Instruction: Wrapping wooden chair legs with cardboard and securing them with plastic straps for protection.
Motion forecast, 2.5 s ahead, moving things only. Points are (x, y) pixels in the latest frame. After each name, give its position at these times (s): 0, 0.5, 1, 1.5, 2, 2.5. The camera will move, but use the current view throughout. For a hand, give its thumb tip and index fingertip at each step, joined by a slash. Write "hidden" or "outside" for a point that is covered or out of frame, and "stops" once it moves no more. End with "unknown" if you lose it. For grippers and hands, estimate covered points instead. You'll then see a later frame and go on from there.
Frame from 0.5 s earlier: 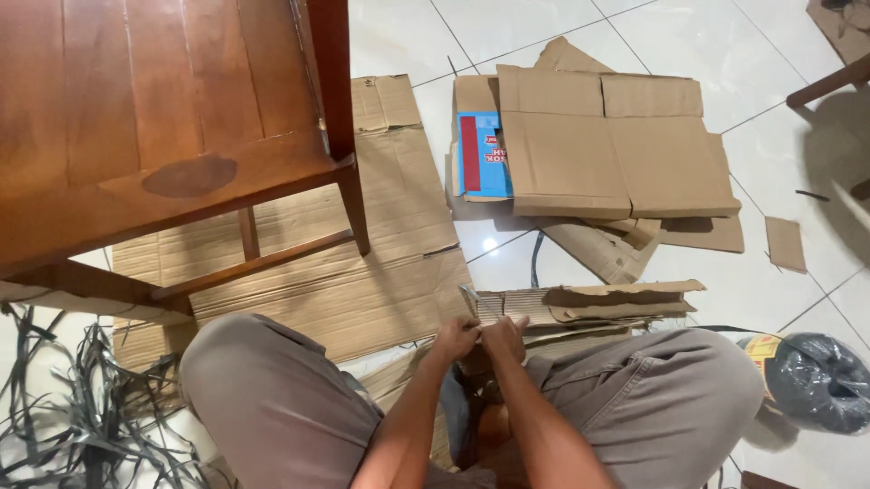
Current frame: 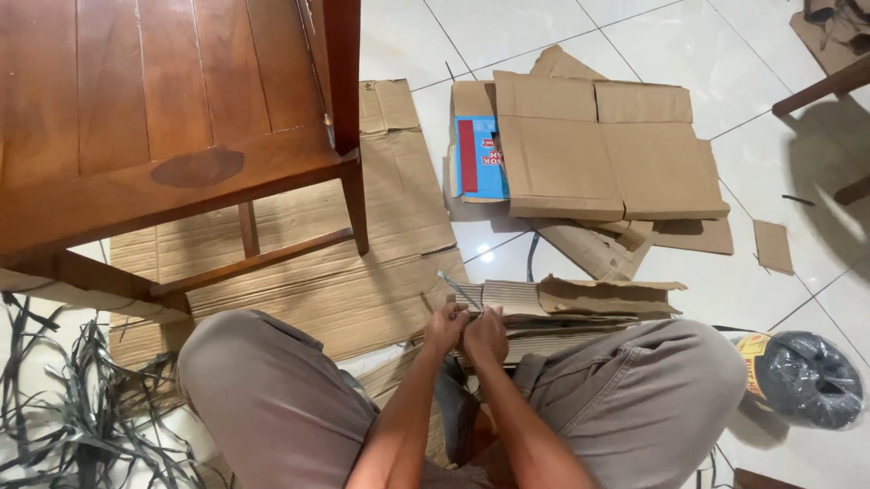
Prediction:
small brown cardboard piece: (476, 321) (465, 315) (461, 313) (451, 316) (422, 258) (404, 226)
short black plastic strap: (459, 292) (475, 290) (468, 287) (453, 289) (422, 241) (454, 154)
short corrugated cardboard strip: (500, 296) (500, 296) (500, 296) (509, 323) (382, 330) (382, 330)
left hand: (471, 312)/(468, 307) (439, 293)/(438, 293) (438, 292)/(435, 291) (442, 309)/(439, 310) (399, 253)/(413, 244) (387, 237)/(380, 225)
right hand: (484, 316)/(484, 309) (483, 319)/(490, 309) (481, 323)/(484, 313) (459, 308)/(468, 301) (424, 261)/(433, 254) (421, 174)/(409, 148)

